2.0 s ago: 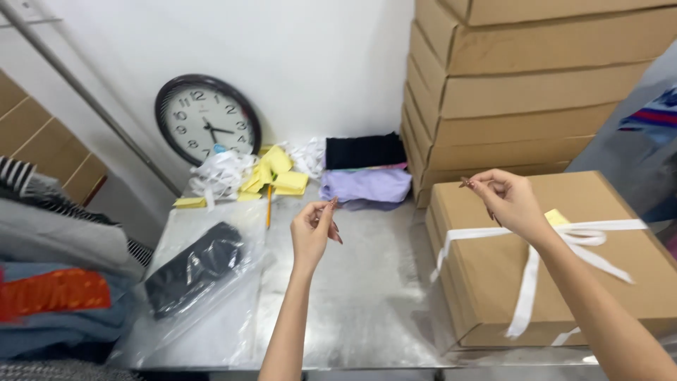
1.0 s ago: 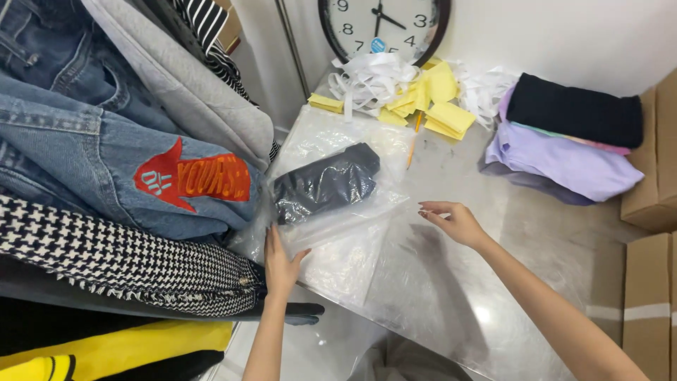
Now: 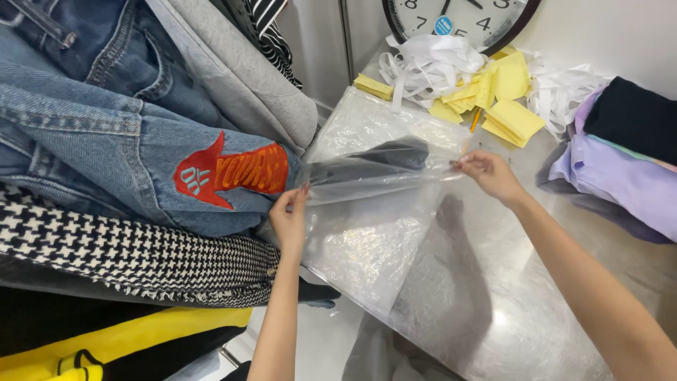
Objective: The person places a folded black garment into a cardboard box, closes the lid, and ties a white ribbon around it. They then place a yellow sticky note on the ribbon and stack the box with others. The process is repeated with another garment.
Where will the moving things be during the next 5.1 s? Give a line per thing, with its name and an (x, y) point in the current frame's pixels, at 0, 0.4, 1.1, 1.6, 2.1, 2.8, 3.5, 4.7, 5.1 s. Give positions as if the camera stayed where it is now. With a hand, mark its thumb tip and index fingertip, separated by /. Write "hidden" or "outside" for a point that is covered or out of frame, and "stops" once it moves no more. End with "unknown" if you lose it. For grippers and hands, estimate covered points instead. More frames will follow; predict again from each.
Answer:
folded black garment: (368, 167) (407, 168) (401, 139) (401, 139) (401, 139) (401, 139) (401, 139) (409, 156) (415, 159)
clear plastic bag: (376, 178) (416, 176) (413, 164) (427, 197) (414, 230) (414, 229) (415, 234) (431, 242) (446, 249)
left hand: (305, 192)/(306, 189) (324, 146)/(324, 163) (338, 157)/(328, 143) (327, 166)/(328, 153) (354, 265)/(336, 238) (430, 302)/(404, 272) (441, 250)/(429, 252) (361, 189)/(361, 193) (359, 174)/(360, 178)
right hand: (457, 164)/(456, 159) (518, 123)/(520, 134) (493, 131)/(488, 125) (514, 175)/(500, 169) (537, 268)/(520, 257) (493, 259)/(491, 267) (489, 281)/(486, 293) (420, 150)/(414, 153) (419, 150)/(421, 150)

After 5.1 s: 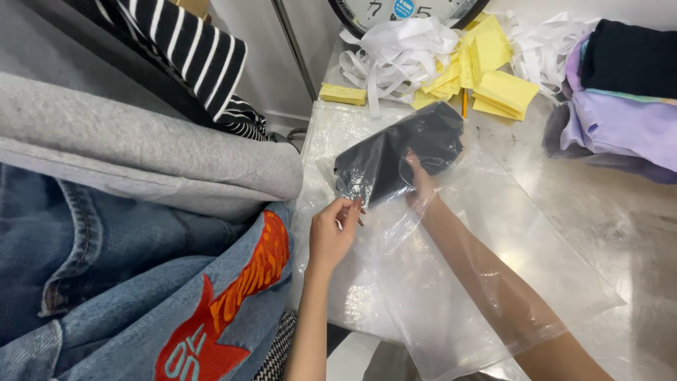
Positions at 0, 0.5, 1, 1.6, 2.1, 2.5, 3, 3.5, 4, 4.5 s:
folded black garment: (399, 155) (432, 189) (469, 236) (643, 221) outside (663, 180) outside (661, 60) outside outside
clear plastic bag: (465, 249) (505, 250) (510, 257) (400, 218) (421, 214) (421, 214) (421, 214) (421, 214) (421, 214) (431, 225)
left hand: (358, 207)/(360, 211) (398, 147)/(388, 148) (382, 179)/(387, 190) (293, 223)/(304, 233) (502, 230)/(447, 193) (553, 166)/(556, 170) (676, 24)/(633, 18) (605, 44)/(579, 52) (512, 148)/(512, 135) (334, 259)/(313, 256)
right hand: (407, 151)/(407, 148) (455, 177)/(452, 168) (497, 226)/(492, 214) (675, 224)/(676, 211) outside outside outside outside outside (563, 256)/(561, 253)

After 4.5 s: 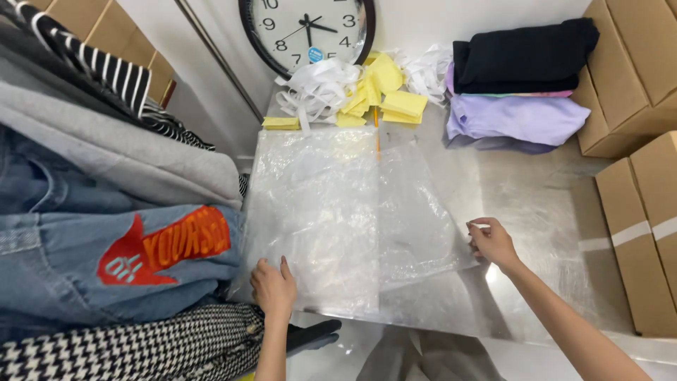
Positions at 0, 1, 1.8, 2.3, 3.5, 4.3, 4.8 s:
clear plastic bag: (370, 222) (399, 219) (404, 218) (405, 221) (401, 225) (401, 224) (392, 229)
left hand: (282, 259)/(265, 261) (302, 256)/(306, 270) (312, 276)/(302, 284) (379, 263)/(374, 242) (380, 202)/(371, 180) (312, 188)/(304, 179) (299, 217)/(297, 219)
right hand: (469, 224)/(472, 224) (518, 236)/(516, 241) (509, 236)/(525, 240) (388, 271)/(378, 246) (414, 179)/(410, 161) (480, 167)/(481, 155) (488, 220)/(495, 219)

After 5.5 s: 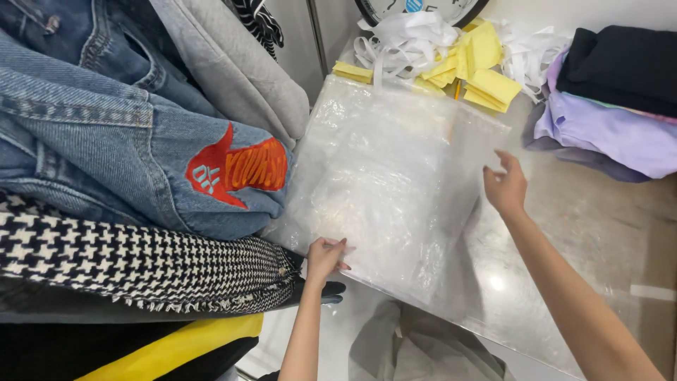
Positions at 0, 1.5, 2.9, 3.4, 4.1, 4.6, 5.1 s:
clear plastic bag: (397, 190) (366, 181) (360, 176) stops
cardboard box tied with white ribbon: hidden hidden outside outside outside (593, 244) (564, 243)
yellow sticky note: hidden hidden outside outside outside (589, 207) (560, 217)
left hand: (348, 241)/(340, 244) (369, 234)/(357, 211) outside outside (641, 288)/(638, 274) (439, 244)/(437, 233) (458, 244)/(448, 234)
right hand: (486, 167)/(500, 149) (395, 245)/(402, 209) outside outside outside outside outside/(670, 327)

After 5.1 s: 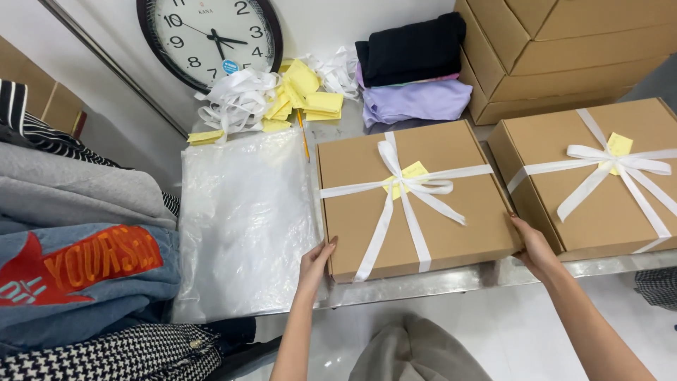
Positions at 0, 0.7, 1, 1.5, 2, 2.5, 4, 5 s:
yellow sticky note: (405, 180) (403, 191) (416, 177) (415, 143) (364, 115) (374, 137) (370, 162) (379, 158)
left hand: (343, 239)/(338, 235) (363, 191)/(359, 178) (364, 188)/(358, 175) (399, 147)/(396, 143) (372, 139)/(374, 120) (369, 145)/(365, 113) (340, 141)/(345, 150) (368, 161)/(368, 156)
right hand: (507, 210)/(510, 221) (418, 181)/(421, 164) (427, 165)/(430, 157) (437, 122)/(440, 116) (379, 132)/(368, 124) (390, 121)/(392, 139) (383, 131)/(382, 151) (389, 126)/(383, 136)

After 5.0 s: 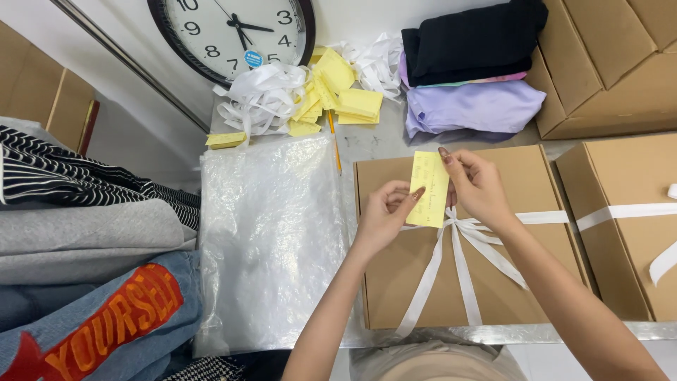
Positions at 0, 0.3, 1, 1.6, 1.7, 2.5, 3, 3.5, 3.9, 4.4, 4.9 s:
yellow sticky note: (428, 188) (424, 198) (412, 198) (407, 210) (410, 208) (361, 203) (250, 171) (225, 135) stops
left hand: (418, 197)/(418, 190) (402, 191)/(410, 181) (381, 197)/(395, 188) (398, 200)/(412, 209) (404, 203)/(405, 221) (353, 198)/(352, 218) (239, 168)/(246, 174) (226, 173)/(238, 174) (235, 185)/(245, 184) (293, 180)/(304, 179) (410, 235)/(415, 210)
right hand: (448, 157)/(438, 167) (433, 184)/(422, 161) (445, 194)/(430, 191) (443, 200)/(425, 210) (446, 196)/(424, 205) (370, 193)/(373, 198) (270, 165)/(274, 167) (245, 132)/(253, 135) (240, 123)/(256, 125) (327, 147)/(325, 154) (484, 248)/(489, 240)

